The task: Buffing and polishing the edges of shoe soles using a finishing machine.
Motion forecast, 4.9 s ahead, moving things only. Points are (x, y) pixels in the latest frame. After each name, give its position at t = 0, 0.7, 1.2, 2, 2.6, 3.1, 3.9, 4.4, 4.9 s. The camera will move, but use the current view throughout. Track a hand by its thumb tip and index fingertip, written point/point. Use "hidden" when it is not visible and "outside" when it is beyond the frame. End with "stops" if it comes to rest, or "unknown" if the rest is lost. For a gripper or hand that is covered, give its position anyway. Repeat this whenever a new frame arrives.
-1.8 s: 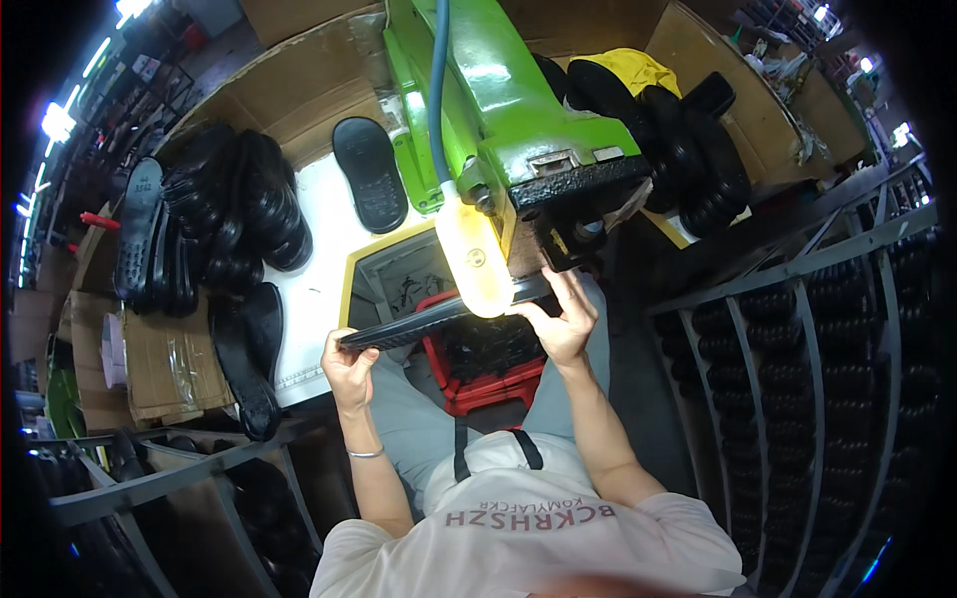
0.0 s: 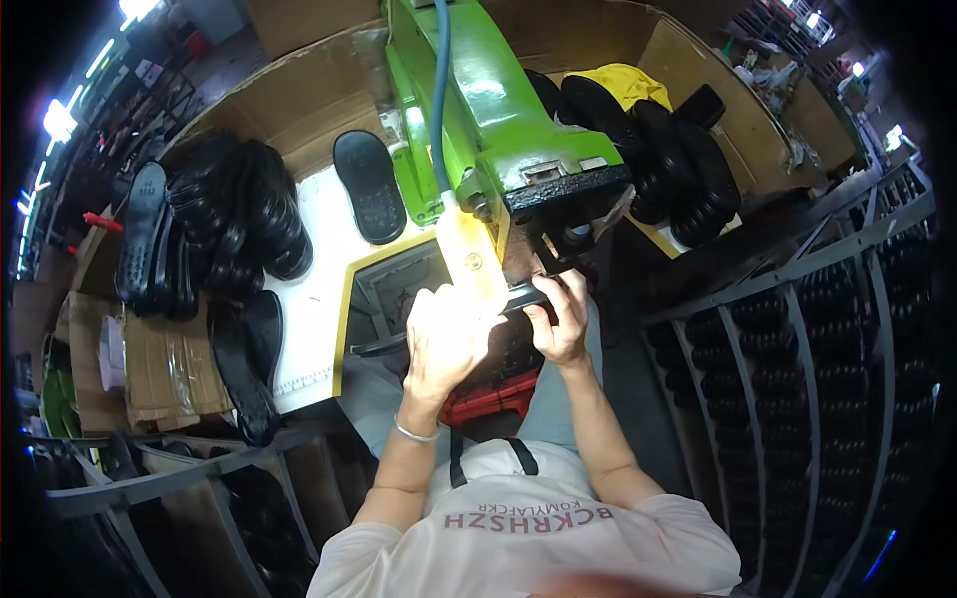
black shoe sole: (449, 320) (506, 299) (542, 296) (500, 327) (533, 327) (449, 349) (362, 178) (370, 181) (370, 181)
black shoe sole: (239, 374) (239, 374) (239, 374) (239, 374) (239, 374) (239, 374) (230, 365) (298, 395) (528, 295)
left hand: (493, 317)/(482, 292) (501, 315)/(483, 290) (509, 321)/(484, 295) (450, 354)/(447, 342) (531, 354)/(509, 328) (470, 388)/(468, 372) (282, 410)/(253, 385) (305, 443)/(283, 435) (476, 341)/(460, 318)
right hand: (524, 303)/(540, 279) (505, 310)/(533, 271) (583, 291)/(603, 280) (546, 313)/(551, 293) (538, 339)/(530, 320) (512, 378)/(502, 363) (383, 233)/(386, 212) (399, 265)/(395, 248) (589, 289)/(634, 253)

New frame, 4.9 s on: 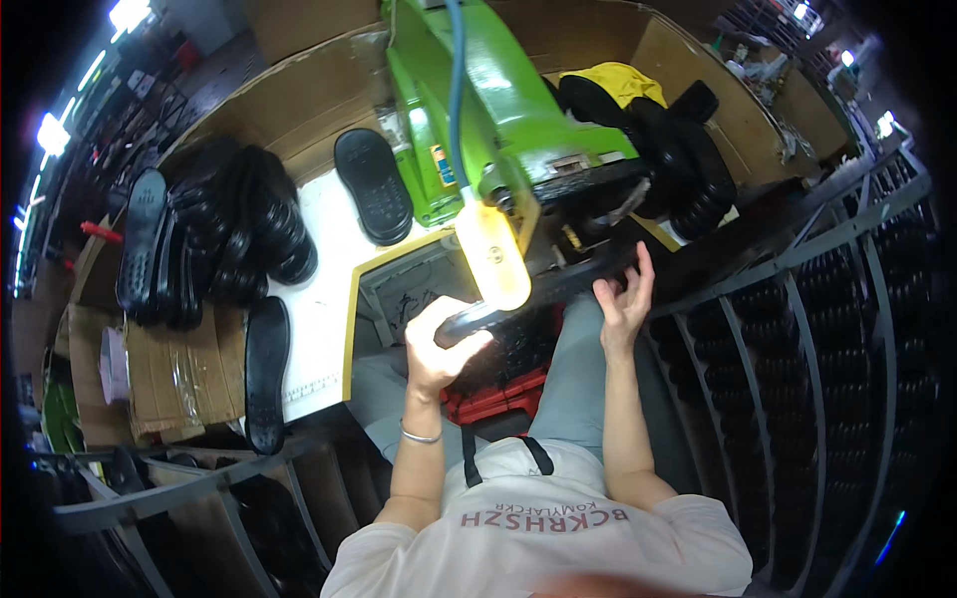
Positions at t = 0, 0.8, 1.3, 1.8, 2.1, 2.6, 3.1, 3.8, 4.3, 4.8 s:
black shoe sole: (538, 290) (459, 314) (517, 293) (521, 304) (533, 295) (566, 283) (515, 298) (519, 295) (532, 296) (541, 289)
left hand: (487, 338)/(471, 316) (404, 361)/(391, 345) (504, 308)/(496, 293) (520, 310)/(501, 288) (528, 306)/(514, 287) (500, 318)/(477, 299) (431, 340)/(409, 331) (490, 316)/(472, 295) (528, 310)/(506, 290) (482, 328)/(460, 303)
right hand: (596, 284)/(637, 246) (513, 300)/(550, 267) (516, 303)/(536, 284) (536, 318)/(539, 299) (537, 322)/(535, 312) (595, 291)/(622, 270) (569, 291)/(605, 247) (511, 309)/(536, 277) (557, 302)/(562, 288) (591, 281)/(617, 262)

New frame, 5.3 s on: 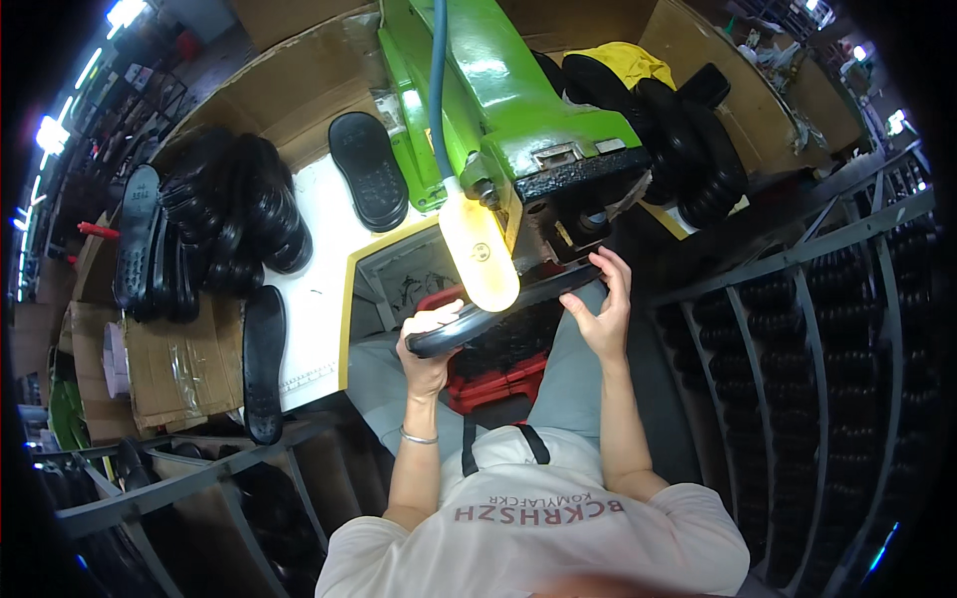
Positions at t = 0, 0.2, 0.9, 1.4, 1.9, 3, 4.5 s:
black shoe sole: (511, 303) (537, 282) (539, 278) (455, 322) (524, 304) (492, 289) (312, 192)
black shoe sole: (263, 363) (263, 363) (263, 363) (263, 363) (263, 363) (263, 363) (289, 362)
left hand: (467, 342)/(438, 322) (491, 326)/(466, 302) (490, 323)/(467, 303) (436, 347)/(410, 329) (460, 329)/(445, 318) (440, 316)/(413, 306) (287, 440)/(267, 436)
right hand: (564, 295)/(596, 256) (591, 274)/(626, 236) (596, 262)/(639, 222) (521, 321)/(534, 279) (602, 315)/(617, 278) (580, 274)/(595, 235) (345, 254)/(345, 246)

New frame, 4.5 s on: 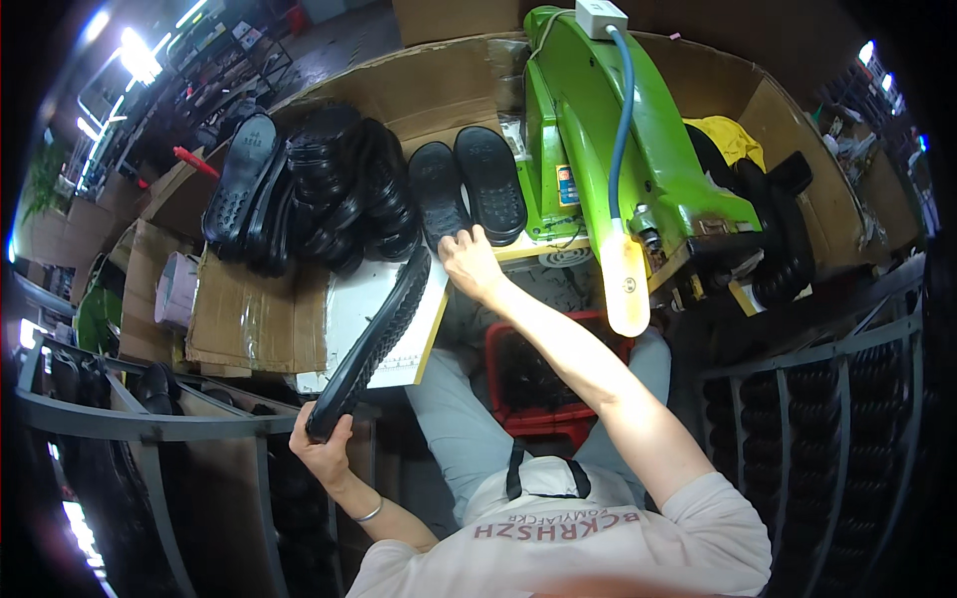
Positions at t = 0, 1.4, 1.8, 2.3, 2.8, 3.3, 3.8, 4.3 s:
black shoe sole: (374, 344) (544, 332) (568, 331) (608, 327) (618, 334) (640, 328) (591, 329) (583, 332)
left hand: (349, 416)/(329, 407) (484, 359)/(466, 342) (545, 351)/(535, 332) (597, 344)/(585, 315) (611, 341)/(600, 323) (594, 338)/(583, 316) (511, 342)/(497, 328) (530, 353)/(514, 340)
right hand: (447, 259)/(448, 252) (601, 330)/(649, 291) (587, 331)/(636, 305) (597, 343)/(610, 323) (616, 354)/(614, 342) (663, 335)/(688, 326) (645, 335)/(683, 303) (636, 338)/(671, 310)

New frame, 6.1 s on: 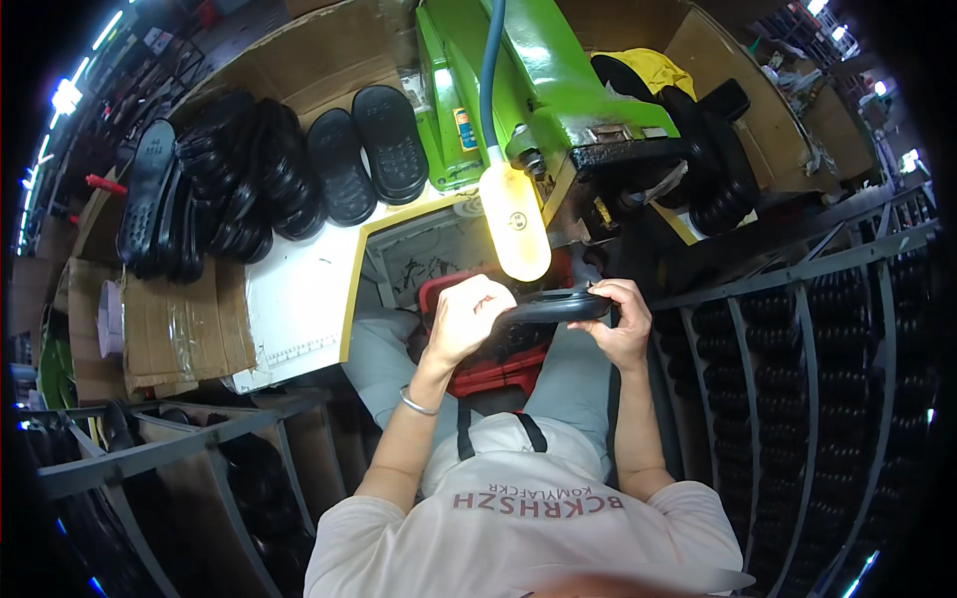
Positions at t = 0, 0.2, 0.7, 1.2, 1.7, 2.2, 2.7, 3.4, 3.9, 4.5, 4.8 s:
black shoe sole: (531, 308) (517, 313) (569, 280) (526, 272) (489, 277) (529, 268) (585, 258) (373, 287) (343, 160) (344, 155) (339, 154)
left hand: (505, 302)/(504, 298) (463, 272)/(468, 272) (527, 301)/(500, 281) (481, 290)/(455, 283) (464, 296)/(441, 279) (530, 287)/(514, 263) (520, 290)/(500, 256) (331, 357)/(294, 349) (357, 226)/(357, 216) (373, 202)/(371, 200) (373, 208)/(370, 210)
right hand: (568, 320)/(596, 292) (571, 327)/(598, 299) (618, 291)/(650, 259) (580, 267)/(609, 232) (526, 279)/(557, 255) (539, 272)/(550, 243) (627, 252)/(654, 246) (510, 297)/(533, 268) (517, 310)/(523, 292) (526, 316)/(529, 305) (540, 317)/(543, 307)

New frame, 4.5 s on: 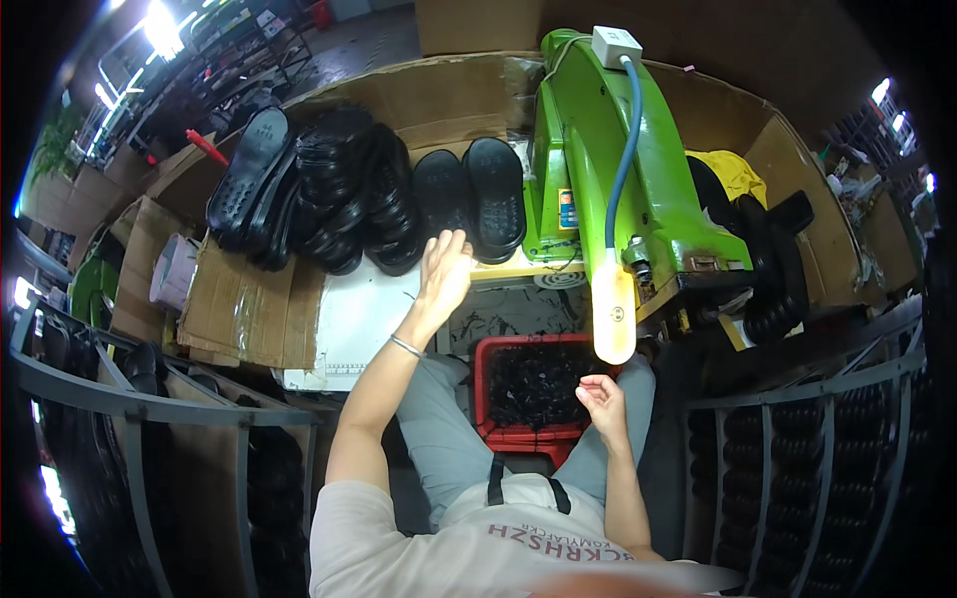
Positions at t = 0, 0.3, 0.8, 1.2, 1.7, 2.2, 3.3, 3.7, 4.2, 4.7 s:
black shoe sole: (335, 145) (335, 145) (335, 138) (331, 139) (324, 188) (507, 407) (546, 353) (546, 353) (583, 351) (623, 354)
left hand: (465, 255)/(464, 252) (464, 261)/(460, 261) (356, 156)/(340, 139) (290, 132)/(286, 146) (209, 219)/(222, 225) (410, 373)/(420, 384) (501, 369)/(485, 346) (518, 370)/(511, 350) (579, 367)/(572, 346) (596, 365)/(584, 345)
right hand: (577, 391)/(582, 382) (589, 395)/(593, 386) (601, 400)/(603, 393) (594, 400)/(597, 393) (589, 401)/(590, 395) (594, 400)/(614, 349) (608, 353)/(655, 322) (583, 356)/(627, 338) (585, 366)/(608, 343) (655, 360)/(676, 353)

